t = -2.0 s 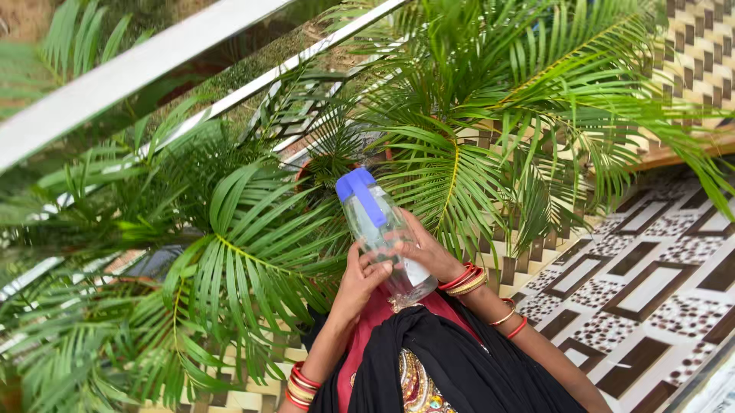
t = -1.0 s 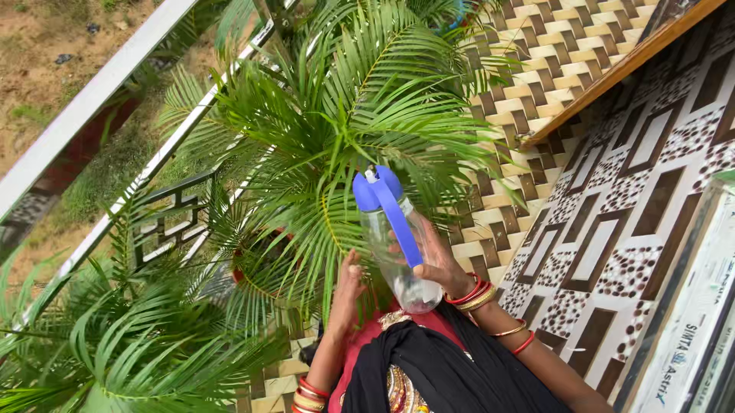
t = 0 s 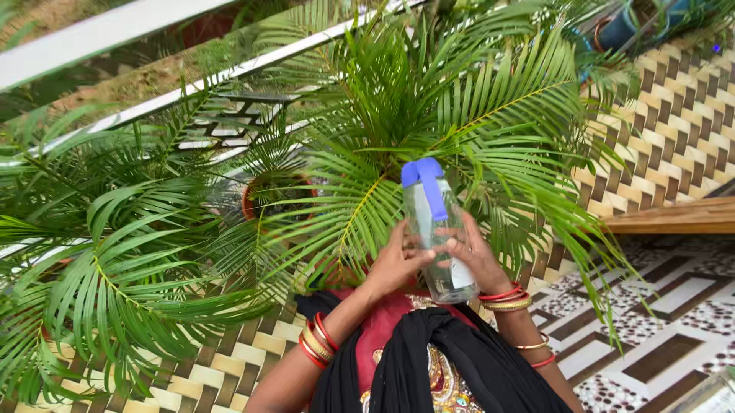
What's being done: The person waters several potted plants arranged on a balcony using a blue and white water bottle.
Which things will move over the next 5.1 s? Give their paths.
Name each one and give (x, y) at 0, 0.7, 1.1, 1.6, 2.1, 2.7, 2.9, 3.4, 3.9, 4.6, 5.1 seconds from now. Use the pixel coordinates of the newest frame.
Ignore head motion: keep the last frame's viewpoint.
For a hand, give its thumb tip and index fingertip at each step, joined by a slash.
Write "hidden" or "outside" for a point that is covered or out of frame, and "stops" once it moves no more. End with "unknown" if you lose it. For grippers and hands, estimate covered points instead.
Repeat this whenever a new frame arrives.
clear water bottle with blue lid: (439, 233) (434, 233) (432, 235) (426, 240) (427, 246) (526, 270) (539, 274) (492, 240) (380, 253) (358, 246) (358, 241)
left hand: (430, 253)/(406, 217) (430, 249)/(408, 223) (427, 250)/(404, 226) (420, 255)/(400, 232) (423, 286)/(396, 235) (501, 309)/(502, 239) (516, 311)/(519, 240) (484, 292)/(459, 223) (381, 285)/(349, 240) (354, 261)/(335, 239) (351, 255)/(330, 234)
right hand: (450, 242)/(455, 207) (450, 232)/(442, 215) (447, 233)/(438, 214) (439, 237)/(432, 221) (442, 275)/(454, 226) (524, 322)/(540, 258) (540, 317)/(551, 259) (506, 293)/(520, 223) (394, 273)/(391, 222) (364, 244)/(361, 220) (365, 237)/(361, 218)

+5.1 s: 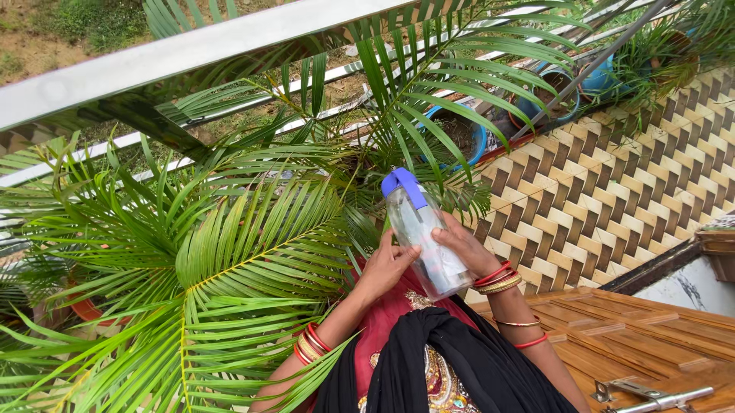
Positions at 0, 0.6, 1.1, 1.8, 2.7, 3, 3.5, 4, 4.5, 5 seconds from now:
clear water bottle with blue lid: (424, 235) (404, 239) (424, 245) (463, 261) (394, 270) (393, 262) (374, 272) (356, 237) (362, 198) (379, 167)
left hand: (418, 248)/(391, 226) (393, 250)/(374, 231) (405, 276)/(387, 225) (442, 295)/(439, 229) (366, 300)/(383, 231) (366, 302)/(371, 230) (353, 290)/(352, 234) (334, 246)/(341, 203) (340, 207)/(346, 169) (355, 175)/(355, 146)
right hand: (436, 231)/(427, 212) (415, 234)/(411, 214) (442, 281)/(445, 216) (461, 306)/(489, 247) (379, 312)/(429, 253) (381, 310)/(421, 250) (382, 300)/(403, 253) (364, 256)/(381, 225) (378, 208)/(380, 186) (400, 168)/(389, 159)

